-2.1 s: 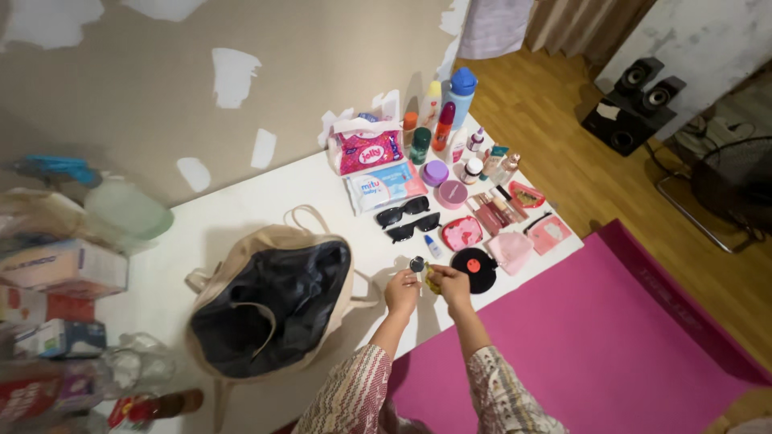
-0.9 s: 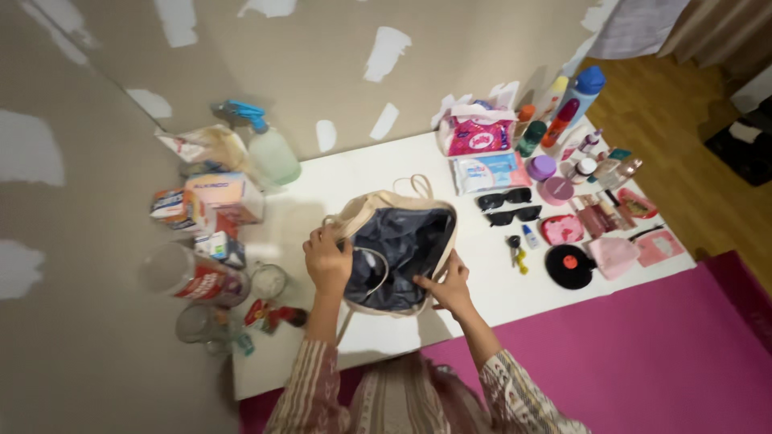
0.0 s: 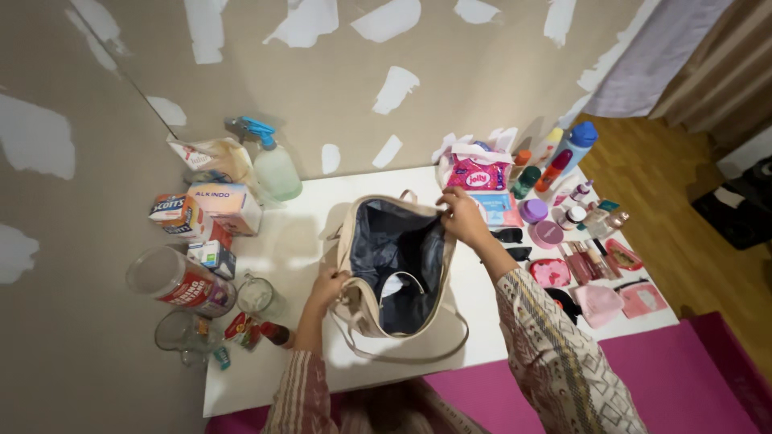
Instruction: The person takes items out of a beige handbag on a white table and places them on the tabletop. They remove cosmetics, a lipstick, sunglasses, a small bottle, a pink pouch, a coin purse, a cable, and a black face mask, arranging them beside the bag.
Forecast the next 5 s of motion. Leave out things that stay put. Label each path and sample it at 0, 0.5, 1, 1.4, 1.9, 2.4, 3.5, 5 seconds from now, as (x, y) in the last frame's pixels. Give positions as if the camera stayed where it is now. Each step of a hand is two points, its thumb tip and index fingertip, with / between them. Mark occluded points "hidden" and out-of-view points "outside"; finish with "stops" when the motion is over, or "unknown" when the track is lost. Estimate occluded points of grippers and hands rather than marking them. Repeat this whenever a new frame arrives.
beige handbag: (396, 268) (391, 258) (397, 251) (397, 250) (397, 250) (383, 257) (392, 262) (390, 274)
left hand: (349, 272)/(348, 276) (342, 302)/(345, 303) (333, 320)/(328, 284) (328, 327)/(317, 283) (328, 308)/(325, 294) (327, 319)/(322, 304) (322, 272)/(323, 269) (357, 262)/(358, 256)
right hand: (446, 218)/(437, 201) (414, 196)/(409, 188) (330, 312)/(319, 299) (330, 323)/(320, 308) (332, 287)/(337, 284) (385, 234)/(384, 233) (466, 199)/(469, 202) (455, 236)/(453, 226)

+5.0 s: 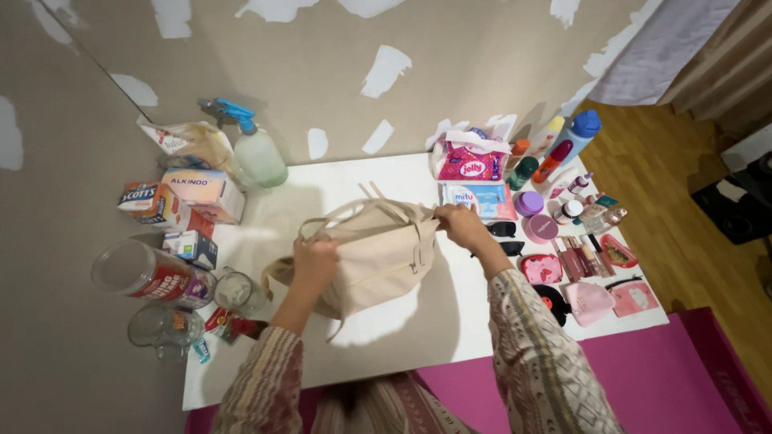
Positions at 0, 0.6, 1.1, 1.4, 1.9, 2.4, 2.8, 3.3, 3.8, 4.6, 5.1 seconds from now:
beige handbag: (372, 263) (376, 260) (376, 253) (375, 255) (376, 256) (373, 252) (374, 253) (375, 259) (374, 258) (408, 246) (408, 246)
coiled white cable: hidden hidden hidden hidden hidden hidden hidden hidden (381, 282) (467, 168) (448, 122)
left hand: (335, 252)/(336, 246) (336, 238)/(342, 224) (431, 279)/(414, 260) (419, 277)/(410, 261) (399, 264)/(397, 267) (343, 270)/(341, 273) (366, 299)/(373, 279) (362, 315)/(373, 305) (366, 303)/(368, 292) (447, 173)/(445, 166) (406, 132)/(398, 125)
right hand: (439, 228)/(437, 217) (447, 220)/(450, 215) (437, 263)/(446, 261) (430, 268)/(443, 269) (435, 263)/(443, 265) (422, 260)/(422, 247) (392, 290)/(389, 278) (392, 294)/(393, 290) (394, 276)/(391, 271) (491, 173)/(486, 171) (459, 134)/(455, 134)

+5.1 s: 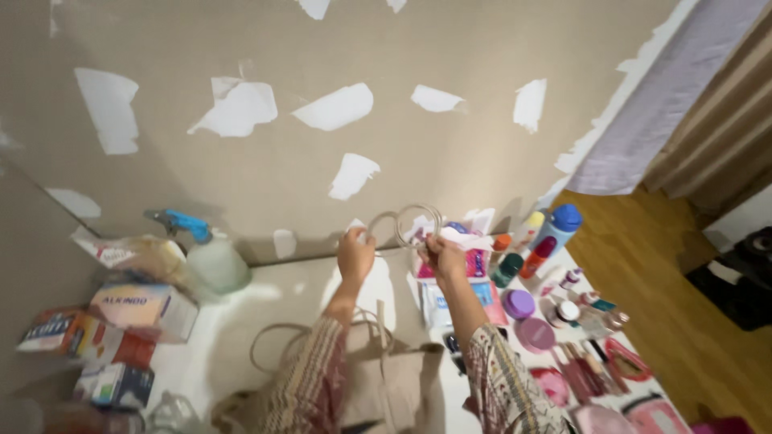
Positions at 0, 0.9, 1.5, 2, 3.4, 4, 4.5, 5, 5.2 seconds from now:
beige handbag: (380, 392) (380, 392) (380, 392) (342, 414) (342, 412) (338, 412) (345, 420) stops
coiled white cable: (417, 225) (405, 267) (395, 271) stops
white face mask: hidden hidden hidden hidden hidden outside (374, 328) (448, 316) (494, 378)
left hand: (372, 238)/(363, 230) (389, 286)/(383, 271) (355, 352)/(354, 345) outside outside outside (360, 335)/(355, 321) (414, 325)/(413, 316) (474, 395)/(469, 378)
right hand: (431, 237)/(427, 237) (416, 289)/(427, 262) (451, 327)/(443, 317) (404, 414)/(393, 407) outside outside (405, 317)/(406, 318) (470, 328)/(467, 325) (509, 393)/(508, 393)

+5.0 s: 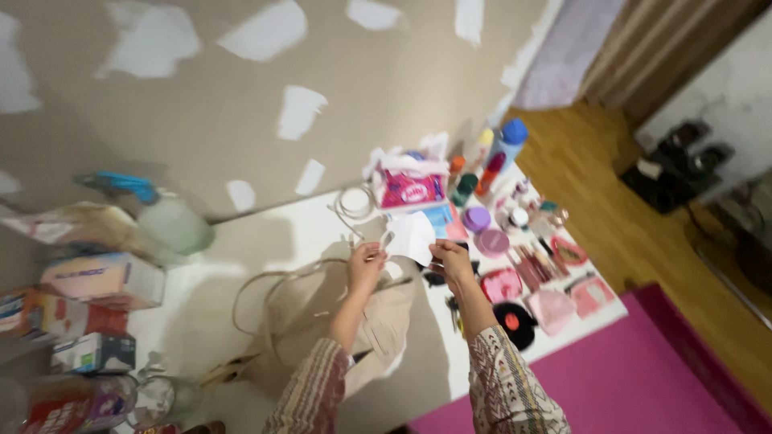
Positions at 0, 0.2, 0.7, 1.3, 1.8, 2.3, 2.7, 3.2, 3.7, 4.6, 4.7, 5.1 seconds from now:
beige handbag: (326, 332) (326, 332) (326, 332) (326, 332) (328, 313) (317, 315) (324, 330) (324, 330) (324, 330) (328, 316) stops
white face mask: (410, 237) (453, 282) (450, 330) (430, 319) (430, 319) (430, 319) (430, 319) (430, 319) (430, 319) hidden hidden hidden
white face mask: (346, 363) (346, 363) (346, 363) (341, 358) (337, 354) (322, 345) (367, 311) (450, 322) (447, 330) (443, 321) stops
left hand: (382, 251)/(379, 243) (438, 299)/(433, 287) (423, 321)/(423, 314) (374, 346)/(375, 338) (328, 380)/(326, 369) (322, 374)/(308, 355) (344, 317)/(351, 305) (432, 325)/(422, 312) (431, 339)/(424, 333) (329, 391)/(328, 374) (328, 388)/(331, 375) (339, 383)/(337, 375)
right hand: (431, 246)/(428, 244) (467, 294)/(466, 294) (459, 349)/(458, 353) (420, 326)/(420, 330) (352, 351)/(359, 335) (332, 333)/(333, 323) (384, 280)/(389, 280) (459, 295)/(459, 306) (457, 325)/(466, 311) (353, 354)/(354, 352) (358, 352)/(359, 349) (356, 356)/(351, 351)

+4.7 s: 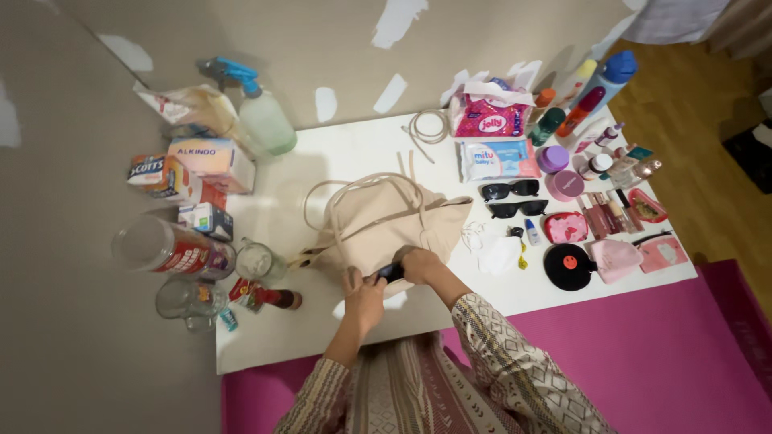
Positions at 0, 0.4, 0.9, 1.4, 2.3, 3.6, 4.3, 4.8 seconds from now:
black face mask: hidden (393, 273) (380, 250) (471, 244) (491, 258) (499, 255) stops
left hand: (377, 293)/(381, 284) (387, 292)/(386, 285) (371, 278)/(373, 268) (465, 245)/(459, 237) (465, 274)/(470, 263) (375, 287)/(375, 280) (381, 278)/(381, 272) (381, 280)/(383, 270)
right hand: (408, 270)/(409, 268) (406, 273)/(402, 267) (396, 242)/(393, 237) (491, 236)/(479, 238) (509, 261)/(523, 250) (399, 255)/(395, 248) (394, 268)/(394, 264) (394, 260)/(393, 259)

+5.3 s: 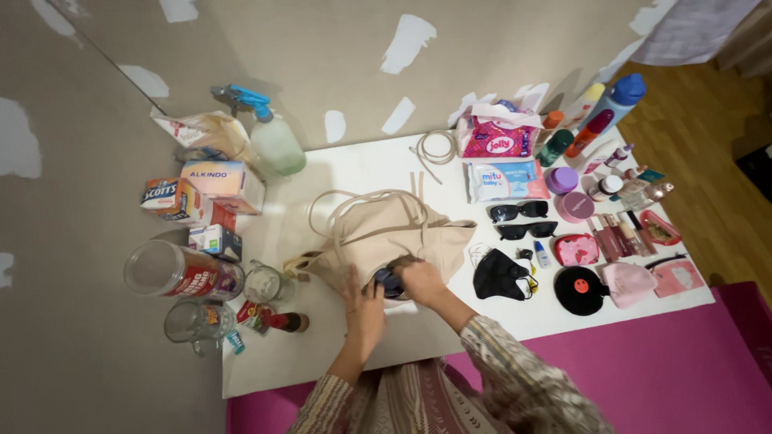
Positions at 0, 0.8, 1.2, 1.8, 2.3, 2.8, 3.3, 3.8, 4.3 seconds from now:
beige handbag: (384, 244) (368, 257) (368, 257) (368, 257) (368, 257) (381, 241) stops
small flat translucent packet: hidden (547, 255) (570, 249) (507, 194) (504, 186) stops
left hand: (377, 304)/(378, 283) (519, 250)/(520, 253) (547, 258)/(542, 246) (484, 195)/(482, 182) (486, 211)/(490, 205) (417, 308)/(411, 289) (383, 302)/(382, 283) (385, 294)/(384, 278) (380, 300)/(384, 277)
right hand: (403, 285)/(395, 272) (567, 264)/(567, 249) (595, 260)/(595, 251) (529, 199)/(525, 188) (530, 212)/(523, 207) (420, 278)/(411, 262) (411, 284)/(405, 284) (399, 283)/(403, 281) (401, 288)/(397, 279)

